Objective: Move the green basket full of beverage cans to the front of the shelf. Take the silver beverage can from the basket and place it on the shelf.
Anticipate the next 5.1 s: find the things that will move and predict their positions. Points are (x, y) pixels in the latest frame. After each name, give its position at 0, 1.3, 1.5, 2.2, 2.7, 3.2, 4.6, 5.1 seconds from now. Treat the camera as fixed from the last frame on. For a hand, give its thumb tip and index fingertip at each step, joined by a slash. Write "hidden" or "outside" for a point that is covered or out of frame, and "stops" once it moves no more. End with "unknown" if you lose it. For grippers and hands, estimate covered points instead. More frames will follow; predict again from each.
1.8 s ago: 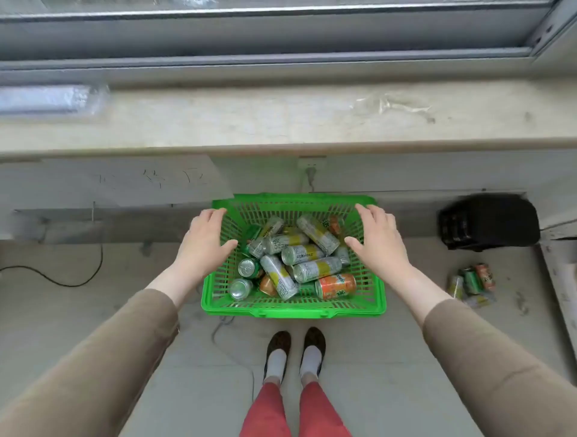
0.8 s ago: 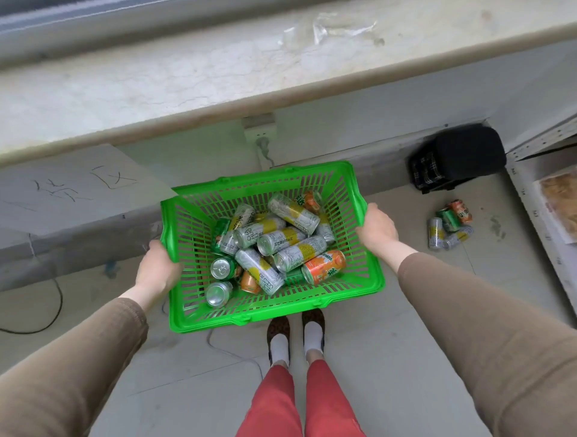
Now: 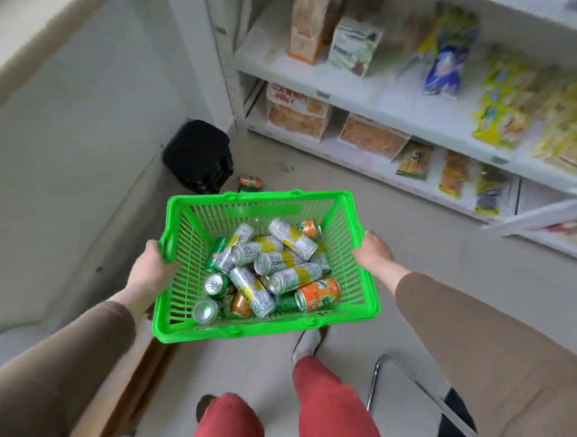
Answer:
green plastic basket: (265, 266) (348, 188) stops
silver can with yellow band: (294, 278) (294, 278) (294, 278) (354, 195) (369, 130) outside outside outside
left hand: (177, 265)/(161, 256) (309, 175)/(303, 161) (314, 175)/(303, 160) (333, 200)/(333, 189) (343, 170)/(339, 155) (401, 0)/outside outside outside
right hand: (357, 250)/(365, 242) (391, 200)/(402, 200) (390, 199)/(406, 192) (354, 211)/(354, 201) (351, 160)/(359, 156) outside outside outside

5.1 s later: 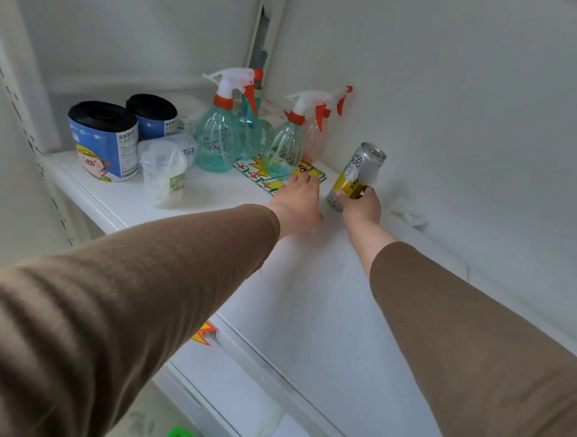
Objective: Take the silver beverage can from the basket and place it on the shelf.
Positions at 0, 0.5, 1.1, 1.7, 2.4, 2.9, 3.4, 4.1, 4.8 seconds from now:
silver can with yellow band: outside outside outside outside outside outside outside outside (336, 256)
left hand: (321, 215)/(315, 181) (287, 265)/(288, 213) outside outside outside outside outside outside/(206, 423) (299, 300)/(295, 223)
right hand: (336, 190)/(355, 189) (306, 264)/(346, 226) outside outside outside outside outside outside/(300, 430) (332, 250)/(366, 219)

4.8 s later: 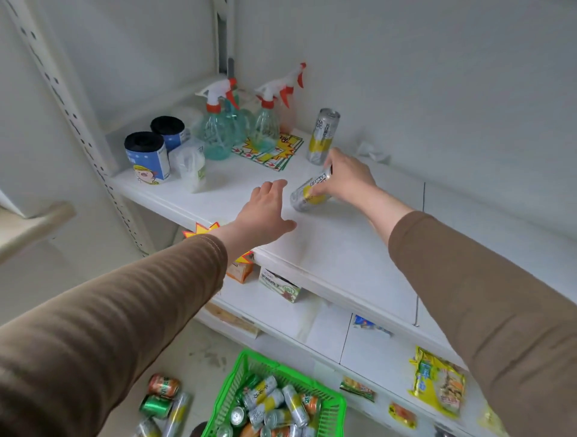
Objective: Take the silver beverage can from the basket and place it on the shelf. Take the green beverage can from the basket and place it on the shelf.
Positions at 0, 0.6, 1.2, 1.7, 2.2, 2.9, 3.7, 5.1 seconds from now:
silver can with yellow band: (312, 192) (305, 162) (314, 144) stops
green soda can: (238, 416) (238, 416) (238, 416) (238, 416) (238, 416) (238, 416) (240, 405) (347, 182)
left hand: (296, 221)/(283, 178) (288, 206)/(282, 168) (295, 182)/(291, 149) (287, 214)/(281, 178) (258, 353)/(252, 310) outside/(235, 405) (231, 435)/(226, 398) (330, 209)/(312, 176)
right hand: (309, 189)/(328, 165) (293, 183)/(312, 175) (304, 163)/(319, 158) (299, 200)/(320, 176) (276, 338)/(284, 302) (252, 422)/(256, 396) (236, 417)/(240, 391) (338, 184)/(359, 168)

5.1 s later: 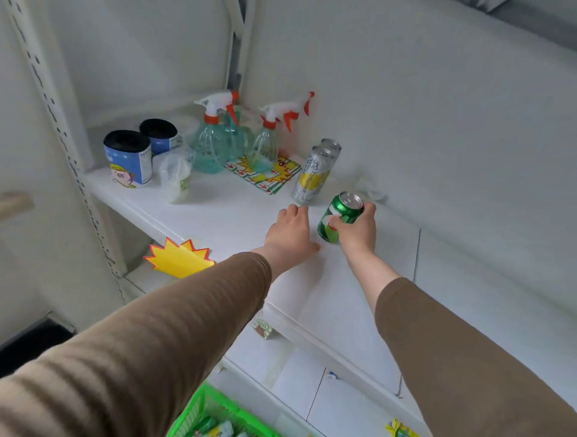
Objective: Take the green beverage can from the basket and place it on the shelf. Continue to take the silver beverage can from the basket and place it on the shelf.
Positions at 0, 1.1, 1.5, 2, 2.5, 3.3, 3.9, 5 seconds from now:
green soda can: (340, 217) (347, 187) stops
silver can with yellow band: outside outside outside outside outside outside (321, 351) (297, 190)
left hand: (318, 243)/(304, 204) (310, 241)/(304, 207) (274, 331)/(271, 283) outside outside outside (247, 375)/(241, 339) (276, 240)/(271, 210)
right hand: (330, 217)/(354, 204) (330, 222)/(357, 200) (280, 326)/(298, 287) outside/(247, 433) outside outside (322, 351)/(359, 320) (279, 202)/(298, 200)

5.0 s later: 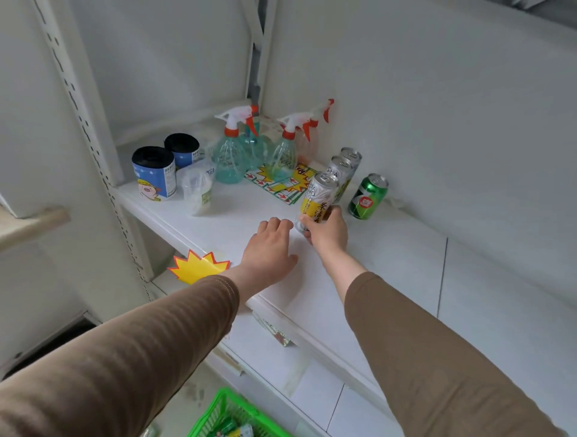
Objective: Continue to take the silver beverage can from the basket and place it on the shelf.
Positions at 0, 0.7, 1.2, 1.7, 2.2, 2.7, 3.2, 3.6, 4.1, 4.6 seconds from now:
silver can with yellow band: (316, 202) (318, 192) (324, 184) stops
silver can with yellow band: (241, 432) (241, 432) (241, 432) (241, 432) (241, 432) outside (232, 434) (231, 394) (283, 277) (293, 227)
left hand: (295, 252)/(290, 222) (287, 247)/(284, 214) (246, 339)/(247, 294) outside outside outside outside (199, 419)/(195, 359) (237, 307)/(237, 254) (249, 270)/(252, 224)
right hand: (298, 214)/(317, 211) (306, 216)/(328, 207) (260, 332)/(277, 292) outside/(229, 436) outside outside/(227, 429) outside/(232, 429) (206, 404)/(234, 375) (262, 277)/(290, 263) (277, 242)/(302, 217)

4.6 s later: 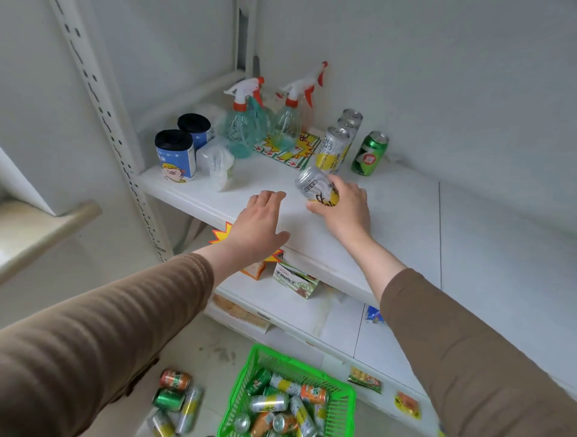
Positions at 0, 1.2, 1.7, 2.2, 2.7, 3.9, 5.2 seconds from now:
silver can with yellow band: (319, 187) (314, 176) (324, 165) stops
silver can with yellow band: (302, 415) (302, 415) (302, 415) (302, 415) (302, 415) (297, 408) (363, 246)
left hand: (288, 230)/(283, 190) (290, 210)/(287, 180) (295, 204)/(292, 172) (296, 247)/(291, 210) (276, 422)/(268, 382) outside/(275, 416) (316, 303)/(306, 257)
right hand: (307, 203)/(324, 178) (292, 196)/(316, 190) (298, 184)/(324, 181) (310, 238)/(331, 214) (319, 404)/(317, 382) (292, 419)/(305, 400) (360, 254)/(366, 232)

